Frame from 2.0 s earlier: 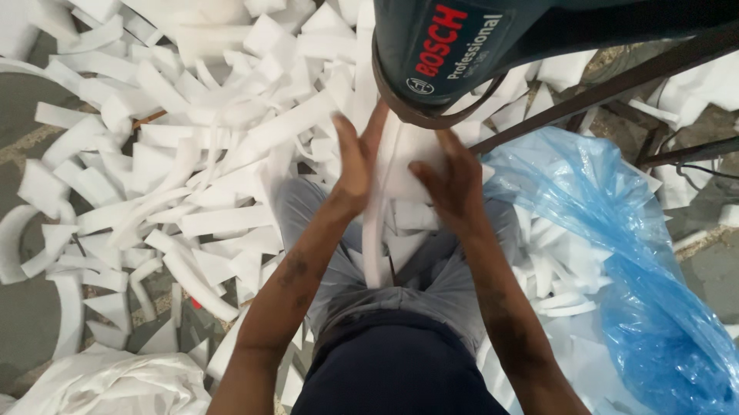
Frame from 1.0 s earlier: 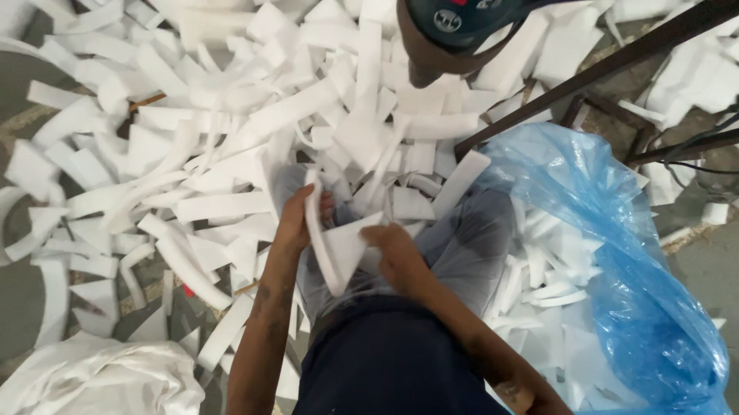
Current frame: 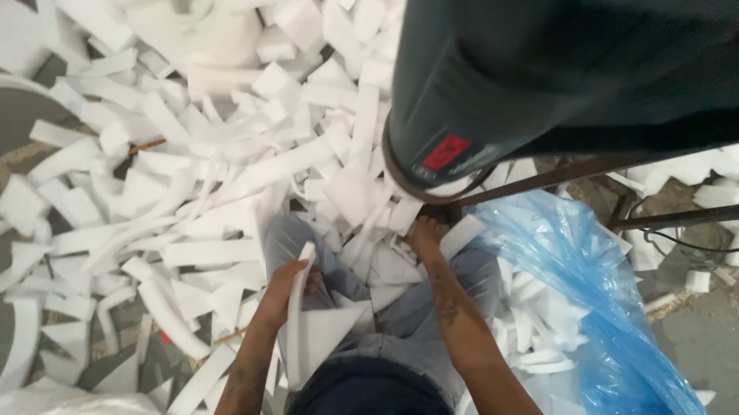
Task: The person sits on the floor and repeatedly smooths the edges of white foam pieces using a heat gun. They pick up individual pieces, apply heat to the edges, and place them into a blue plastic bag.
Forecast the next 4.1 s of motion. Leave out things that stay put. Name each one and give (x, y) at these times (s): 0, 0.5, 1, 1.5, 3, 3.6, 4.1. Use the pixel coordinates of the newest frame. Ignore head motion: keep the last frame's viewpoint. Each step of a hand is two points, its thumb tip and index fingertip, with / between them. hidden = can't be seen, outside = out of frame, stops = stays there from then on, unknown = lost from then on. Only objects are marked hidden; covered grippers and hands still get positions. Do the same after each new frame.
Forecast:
white foam strip: (296, 314) (346, 288) (363, 296) (361, 300) (364, 243) (360, 285) (394, 211)
white foam triangle: (327, 331) (370, 313) (382, 334) (379, 336) (387, 277) (375, 314) (369, 256)
white foam triangle: hidden (436, 242) (402, 274) (398, 275) (405, 211) (386, 254) (411, 238)
left hand: (304, 260)/(317, 266) (359, 240)/(364, 224) (378, 235)/(391, 218) (382, 240)/(392, 216) (331, 159)/(386, 155) (366, 273)/(371, 213) (370, 259)/(353, 230)
right hand: (396, 232)/(419, 215) (435, 232)/(446, 213) (413, 264)/(420, 234) (410, 281)/(414, 242) (402, 216)/(417, 170) (387, 280)/(401, 234) (421, 229)/(435, 208)

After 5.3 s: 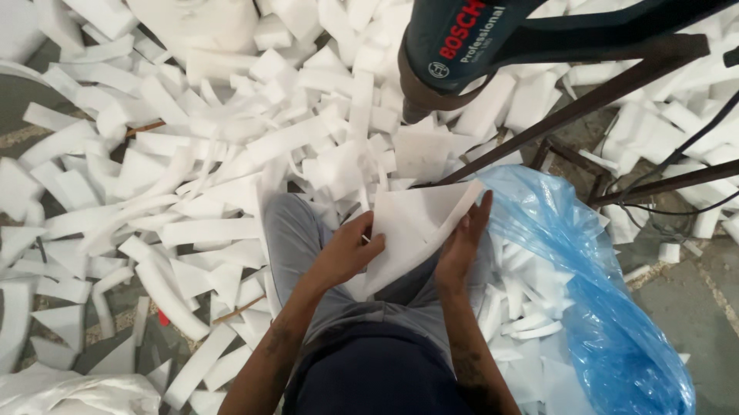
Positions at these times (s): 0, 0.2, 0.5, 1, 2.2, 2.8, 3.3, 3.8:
white foam strip: (436, 246) (436, 256) (429, 259) (417, 259) (394, 197) (398, 219) (401, 257) (414, 264)
white foam triangle: (397, 240) (398, 245) (399, 250) (390, 248) (370, 194) (374, 229) (365, 270) (390, 263)
white foam triangle: (436, 205) (430, 213) (422, 219) (413, 217) (393, 160) (388, 196) (390, 225) (413, 224)
left hand: (383, 239)/(385, 229) (390, 243)/(392, 229) (394, 239)/(398, 207) (397, 238)/(409, 209) (379, 171)/(390, 147) (375, 215)/(379, 196) (375, 241)/(381, 228) (398, 252)/(406, 215)
right hand: (469, 219)/(479, 192) (461, 222)/(476, 187) (445, 234)/(457, 191) (444, 221)/(441, 187) (432, 151)/(417, 132) (449, 202)/(418, 185) (421, 222)/(412, 197) (440, 226)/(437, 190)

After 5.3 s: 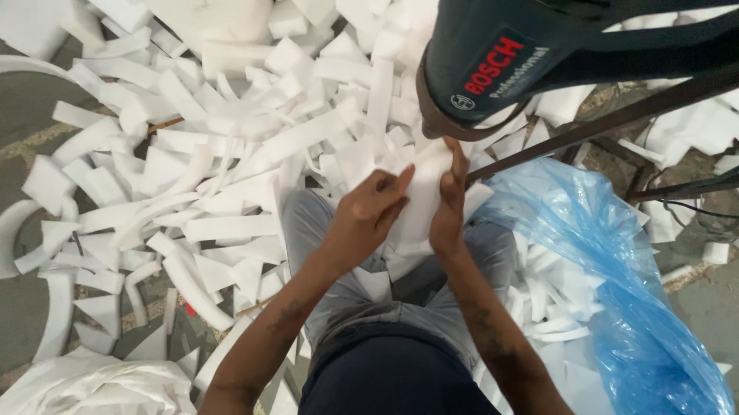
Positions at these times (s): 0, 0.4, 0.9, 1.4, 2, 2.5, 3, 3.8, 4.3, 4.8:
white foam strip: (418, 225) (413, 232) (508, 234) hidden hidden hidden hidden hidden hidden hidden
white foam triangle: (420, 173) (405, 202) hidden hidden hidden hidden hidden hidden hidden hidden
curved white foam strip: (475, 199) (475, 199) (475, 199) (475, 199) (426, 229) (364, 254) (360, 266) (354, 297) (367, 297) (385, 248)
white foam triangle: hidden hidden hidden hidden hidden hidden hidden (423, 243) (425, 245) (423, 206)
left hand: (406, 201)/(416, 168) (401, 214)/(398, 182) (373, 208)/(363, 201) (396, 235)/(384, 231) (417, 239)/(399, 204) (347, 192)/(364, 193) (361, 203)/(386, 205) (397, 205)/(411, 189) (402, 206)/(418, 190) (371, 160)/(427, 157)
right hand: (450, 173)/(447, 137) (451, 193)/(446, 168) (546, 258)/(519, 236) (473, 208)/(497, 194) (412, 241)/(430, 216) (512, 288)/(537, 265) (529, 315)/(550, 300) (430, 256)/(441, 211) (427, 265)/(444, 213) (423, 222)/(441, 173)

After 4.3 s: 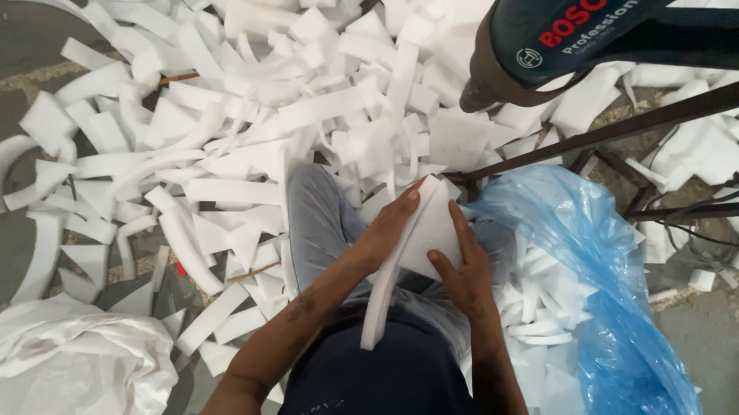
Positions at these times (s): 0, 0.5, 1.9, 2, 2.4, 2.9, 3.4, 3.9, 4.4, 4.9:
curved white foam strip: (388, 263) (403, 222) (360, 236) (355, 233) (346, 241) (381, 243) (392, 256) (395, 254) (409, 195) (406, 196)
white foam triangle: (430, 234) (433, 195) (388, 247) (380, 245) (368, 266) (397, 275) (404, 290) (408, 285) (418, 240) (407, 234)
white foam triangle: hidden hidden hidden hidden hidden (471, 249) (429, 236) (426, 234) (435, 177) (425, 177)
left hand: (414, 191)/(429, 179) (389, 140)/(444, 146) (369, 173)/(382, 185) (359, 174)/(372, 186) (360, 183)/(380, 193) (397, 188)/(416, 179) (415, 200)/(427, 177) (397, 189)/(419, 173) (382, 114)/(436, 116) (397, 151)/(411, 122)
right hand: (429, 254)/(452, 204) (430, 211)/(455, 165) (407, 267)/(405, 240) (454, 273)/(459, 244) (497, 296)/(509, 273) (492, 247)/(520, 215) (442, 235)/(453, 204) (436, 228)/(444, 197) (451, 167)/(460, 138) (438, 180)/(448, 159)

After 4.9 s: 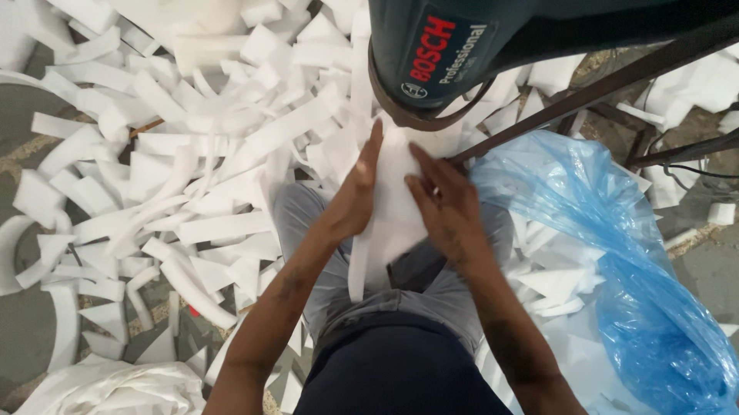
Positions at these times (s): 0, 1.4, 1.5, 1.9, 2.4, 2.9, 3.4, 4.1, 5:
curved white foam strip: (364, 219) (448, 238) (450, 241) (439, 252) (429, 254) (413, 214) (405, 179) (413, 207) (427, 249)
white foam triangle: (393, 240) (397, 235) (406, 239) (406, 245) (398, 248) (379, 218) (372, 186) hidden (400, 252)
white foam triangle: (398, 179) (442, 202) (447, 201) (428, 209) (420, 206) (400, 171) (394, 139) hidden (423, 213)
left hand: (361, 161)/(375, 123) (377, 221)/(384, 208) (387, 225)/(393, 208) (411, 237)/(415, 200) (408, 238)/(420, 203) (386, 188)/(393, 154) (380, 159)/(386, 123) (379, 224)/(392, 199) (409, 244)/(419, 202)
right hand: (411, 179)/(418, 155) (478, 212)/(516, 176) (482, 208)/(514, 167) (455, 223)/(461, 171) (454, 212)/(447, 174) (436, 154)/(417, 134) (433, 121)/(412, 104) (449, 184)/(418, 177) (458, 218)/(457, 174)

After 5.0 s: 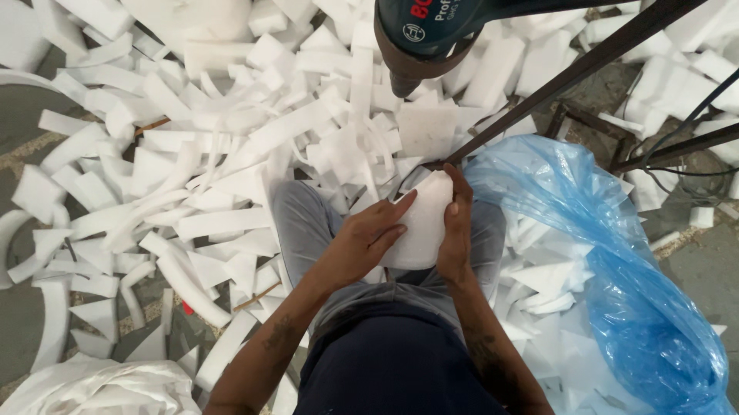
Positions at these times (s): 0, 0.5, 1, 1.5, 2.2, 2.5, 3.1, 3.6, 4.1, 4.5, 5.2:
curved white foam strip: (423, 236) (419, 234) (407, 201) (405, 167) (399, 221) (617, 204) hidden hidden hidden hidden hidden
white foam triangle: (396, 240) (392, 238) (380, 211) (379, 178) (381, 242) hidden hidden hidden hidden hidden hidden
white foam triangle: (418, 202) (412, 196) (399, 168) (394, 133) (393, 201) hidden hidden hidden hidden hidden hidden
flat white foam strip: hidden hidden hidden hidden hidden hidden (282, 199) (301, 221) (348, 238) (356, 244) (376, 242)
white foam triangle: hidden hidden hidden hidden hidden hidden hidden hidden hidden (555, 242) (412, 223)
left hand: (405, 230)/(414, 190) (403, 227)/(412, 188) (385, 189)/(392, 152) (381, 154)/(385, 112) (369, 207)/(349, 185) (312, 199)/(306, 207) (277, 175)/(265, 171) (289, 179)/(293, 174) (342, 188)/(363, 188) (356, 171)/(387, 183) (396, 207)/(393, 183)
right hand: (452, 207)/(451, 167) (450, 195)/(440, 163) (433, 147)/(413, 129) (433, 121)/(421, 100) (424, 220)/(411, 207) (557, 238)/(537, 227) (521, 275)/(542, 270) (533, 267)/(557, 265) (531, 282)/(547, 284) (536, 259)/(540, 250) (445, 242)/(444, 206)

